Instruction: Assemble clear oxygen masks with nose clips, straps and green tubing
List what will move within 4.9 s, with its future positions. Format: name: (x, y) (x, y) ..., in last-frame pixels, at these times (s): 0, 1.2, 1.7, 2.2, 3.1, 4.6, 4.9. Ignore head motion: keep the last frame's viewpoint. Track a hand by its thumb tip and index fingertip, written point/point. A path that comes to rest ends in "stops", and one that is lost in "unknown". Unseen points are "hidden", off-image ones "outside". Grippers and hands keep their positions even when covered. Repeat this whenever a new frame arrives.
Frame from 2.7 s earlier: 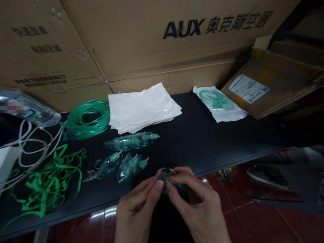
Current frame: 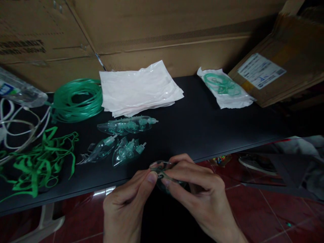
clear green oxygen mask with nose clip: (165, 175) (163, 176) (166, 175) (165, 175) (163, 178) (166, 167) (167, 157)
left hand: (156, 172)/(156, 169) (157, 179)/(157, 177) (161, 177)/(158, 200) (162, 175)/(160, 175) (157, 169)/(155, 166) (148, 168)/(149, 161) (156, 155)/(153, 152)
right hand: (163, 181)/(155, 180) (167, 187)/(156, 179) (168, 184)/(160, 186) (163, 185)/(157, 183) (161, 173)/(157, 180) (167, 180)/(159, 163) (169, 164)/(163, 151)

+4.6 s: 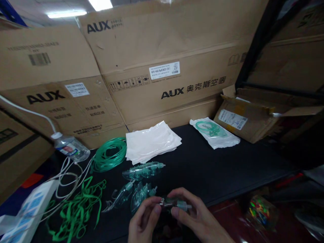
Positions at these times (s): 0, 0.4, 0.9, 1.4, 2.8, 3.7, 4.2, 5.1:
clear green oxygen mask with nose clip: (173, 205) (174, 196) (169, 185) (185, 180) (191, 179) (197, 184) (194, 188) (192, 193)
green elastic strap: hidden hidden hidden hidden hidden (175, 173) (168, 163) (167, 163)
left hand: (160, 204)/(161, 202) (165, 193)/(164, 193) (163, 191)/(161, 185) (138, 209)/(142, 199) unknown
right hand: (173, 211)/(169, 202) (175, 200)/(171, 191) (176, 190)/(174, 175) (183, 181)/(180, 173) (196, 173)/(184, 173) (196, 181)/(194, 168) (193, 180)/(187, 175) (193, 189)/(186, 186)

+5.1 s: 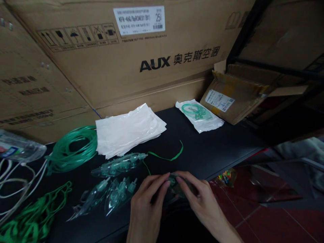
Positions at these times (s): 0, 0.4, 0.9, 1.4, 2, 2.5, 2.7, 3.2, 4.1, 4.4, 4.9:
clear green oxygen mask with nose clip: (176, 186) (178, 190) (177, 189) (175, 191) (171, 183) (171, 182) (170, 181) (169, 181) (171, 185) (171, 184) (182, 178)
green elastic strap: (148, 155) (149, 155) (149, 156) (148, 157) (147, 158) (147, 158) (147, 157) (147, 158) (147, 158) (147, 157) (153, 166)
left hand: (166, 183)/(171, 175) (170, 181)/(172, 180) (167, 187)/(171, 184) (165, 190)/(170, 187) (164, 191)/(169, 190) (171, 196)/(170, 182) (174, 196)/(174, 185) (170, 192)/(168, 190) (164, 195)/(166, 192) (166, 195)/(167, 190) (175, 179)/(172, 173)
right hand: (177, 180)/(169, 177) (176, 183)/(167, 179) (178, 188)/(169, 178) (180, 192)/(169, 182) (177, 188)/(167, 184) (175, 186)/(169, 188) (176, 186)/(170, 188) (177, 185)/(171, 188) (184, 183)/(181, 188) (183, 185)/(180, 186) (187, 182)/(181, 171)

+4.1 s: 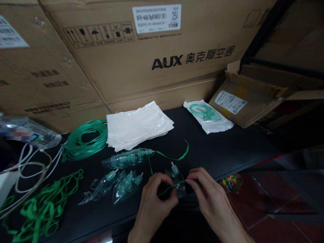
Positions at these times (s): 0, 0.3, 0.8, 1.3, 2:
clear green oxygen mask with nose clip: (177, 182) (177, 180) (188, 176) (203, 175) (203, 175)
green elastic strap: (154, 153) (154, 153) (160, 161) (188, 189) (198, 176)
left hand: (169, 190)/(171, 187) (171, 190)/(173, 186) (181, 176)/(179, 170) (191, 142)/(185, 141) (204, 196)/(212, 198)
right hand: (190, 180)/(187, 185) (189, 183)/(186, 183) (193, 180)/(187, 169) (203, 173)/(197, 167) (195, 179)/(198, 166)

